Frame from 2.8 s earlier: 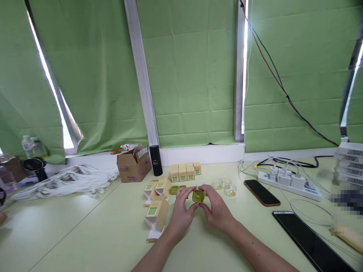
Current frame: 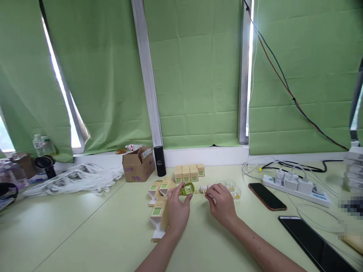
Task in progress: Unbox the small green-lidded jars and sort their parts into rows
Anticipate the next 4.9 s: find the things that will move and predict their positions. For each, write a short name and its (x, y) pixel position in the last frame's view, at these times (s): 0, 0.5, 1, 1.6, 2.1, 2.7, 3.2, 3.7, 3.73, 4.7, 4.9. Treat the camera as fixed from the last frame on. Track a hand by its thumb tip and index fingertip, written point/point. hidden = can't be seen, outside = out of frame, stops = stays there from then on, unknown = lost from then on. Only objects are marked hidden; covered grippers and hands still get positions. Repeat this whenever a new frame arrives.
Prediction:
green square jar lid: (188, 189) (187, 188) (188, 188) (188, 187) (189, 195) (188, 198) stops
small yellow plastic clip: (204, 193) (196, 195) stops
right hand: (210, 194)/(207, 198) (201, 194)/(199, 200) (207, 214)/(206, 220) (208, 216)/(204, 221) (207, 216)/(204, 221) (207, 216)/(204, 221) (207, 216)/(204, 220) (210, 191)/(206, 192) (210, 188)/(206, 188) (201, 172)/(202, 167) (202, 171)/(203, 166)

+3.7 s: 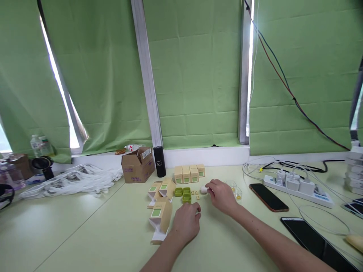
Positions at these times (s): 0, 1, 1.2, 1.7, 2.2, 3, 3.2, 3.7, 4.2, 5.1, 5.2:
tan carton with green label: (201, 171) (201, 171) (201, 173) (209, 195) (208, 211) (207, 209) (207, 210) (208, 204) (211, 199) stops
left hand: (197, 215)/(200, 213) (197, 216)/(201, 214) (197, 215)/(200, 214) (192, 206)/(197, 205) (194, 213)/(203, 200) (195, 216)/(199, 200) (202, 220)/(203, 199) (207, 215)/(205, 198) (204, 206)/(209, 199) stops
right hand: (211, 189)/(207, 189) (202, 173)/(203, 168) (203, 171)/(204, 166) (213, 199)/(211, 187) (216, 222)/(212, 197) (220, 208)/(215, 198) (220, 207)/(215, 198) (219, 203)/(216, 195) (219, 210)/(216, 192) (220, 209)/(216, 191) (223, 206)/(217, 190)

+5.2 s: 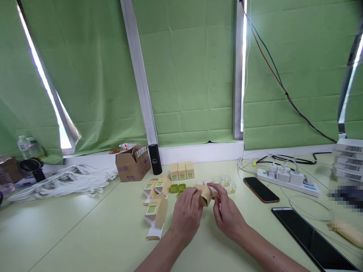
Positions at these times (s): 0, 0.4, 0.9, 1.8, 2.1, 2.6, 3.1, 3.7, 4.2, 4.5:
tan carton with green label: (204, 195) (204, 194) (205, 195) (202, 194) (202, 194) (200, 196) (198, 195) (191, 186) stops
green square jar lid: hidden hidden (204, 195) (202, 195) (201, 195) (205, 194) (210, 192) (219, 190) (206, 208) (206, 210)
small clear plastic jar: hidden hidden hidden hidden hidden hidden (206, 195) (214, 192) (206, 216) (206, 218)
left hand: (198, 203)/(202, 192) (198, 205)/(201, 193) (199, 207)/(202, 189) (196, 205)/(199, 185) (195, 203)/(199, 185) (198, 203)/(207, 189) (197, 202)/(202, 185) (190, 192)/(184, 177) (184, 188)/(183, 183) (186, 189)/(186, 184)
right hand: (216, 200)/(211, 185) (219, 194)/(218, 181) (226, 194)/(217, 186) (219, 198)/(211, 194) (216, 197)/(209, 197) (210, 195)/(212, 201) (216, 189)/(217, 193) (221, 184)/(222, 188) (209, 201)/(208, 205) (208, 205)/(206, 205)

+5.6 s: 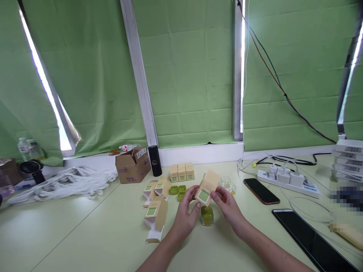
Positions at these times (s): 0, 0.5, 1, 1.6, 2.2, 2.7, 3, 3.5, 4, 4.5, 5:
tan carton with green label: (207, 189) (206, 189) (206, 191) (207, 190) (207, 192) (208, 197) (206, 198) (200, 195) (196, 192) (141, 193) (137, 217)
left hand: (202, 202)/(199, 187) (202, 202)/(199, 187) (202, 204)/(199, 189) (203, 205)/(200, 190) (206, 209)/(199, 189) (195, 194)/(199, 192) (200, 198)/(200, 201) (189, 199)/(195, 198) (186, 196)/(193, 196) (136, 194)/(126, 202) (136, 213)/(124, 220)
right hand: (211, 191)/(209, 190) (210, 194)/(208, 189) (208, 196)/(205, 191) (213, 190)/(207, 190) (212, 191)/(209, 188) (212, 191)/(211, 188) (210, 194)/(210, 189) (217, 191)/(216, 189) (216, 192)/(216, 190) (215, 192)/(215, 191) (215, 194)/(214, 193)

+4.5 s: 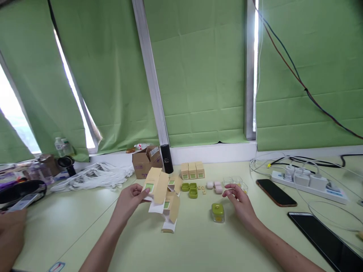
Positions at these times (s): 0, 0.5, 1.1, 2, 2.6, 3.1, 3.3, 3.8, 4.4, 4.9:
tan carton with green label: (156, 187) (153, 208) (155, 209) (155, 206) stops
green square jar lid: (218, 209) (218, 209) (218, 209) (215, 205) (219, 193) (213, 196) (213, 197) (214, 200) (211, 196) (201, 191)
small clear plastic jar: (218, 218) (218, 218) (218, 218) (215, 213) (221, 199) (218, 198) (219, 198) (219, 201) (218, 200) (221, 187)
white cylindrical insert: hidden hidden hidden hidden hidden hidden hidden hidden (215, 198) (205, 191)
left hand: (153, 188)/(144, 194) (153, 204)/(142, 210) (155, 204)/(146, 217) (208, 200)/(213, 198) (206, 193)/(207, 191) (210, 195)/(209, 192) (210, 197)/(208, 195) (208, 200)/(212, 204) (205, 195)/(205, 197) (198, 185)/(195, 191)
right hand: (226, 190)/(226, 189) (225, 191)/(224, 191) (224, 192)/(223, 192) (220, 219)/(216, 203) (227, 194)/(219, 195) (217, 204)/(217, 190) (218, 205)/(217, 189) (219, 210)/(214, 194) (220, 208)/(215, 192) (225, 194)/(222, 189)

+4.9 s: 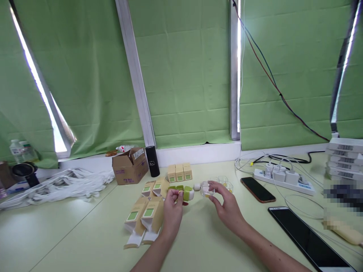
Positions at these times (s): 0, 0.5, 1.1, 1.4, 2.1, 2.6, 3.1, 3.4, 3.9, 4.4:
green square jar lid: (187, 195) (189, 197) (190, 199) (190, 199) (194, 205) (199, 199) (200, 199) (198, 201) stops
small clear plastic jar: (208, 190) (221, 190) (219, 192) stops
white cylindrical insert: (192, 195) (194, 197) (195, 199) (195, 200) (199, 204) (204, 200) (205, 198) (203, 201) stops
left hand: (184, 189)/(181, 195) (186, 191)/(183, 197) (188, 191)/(184, 198) (189, 192)/(184, 198) (193, 200)/(189, 203) (192, 194)/(191, 203) (194, 196)/(192, 192) (200, 203)/(199, 195) (203, 204)/(203, 197) (201, 204)/(203, 197)
right hand: (211, 196)/(209, 191) (223, 191)/(219, 192) (226, 191)/(220, 191) (225, 191)/(219, 187) (208, 206)/(197, 200) (204, 204)/(203, 197) (203, 201)/(204, 199) (206, 206)/(201, 199) (206, 207)/(199, 198) (207, 206)/(198, 197)

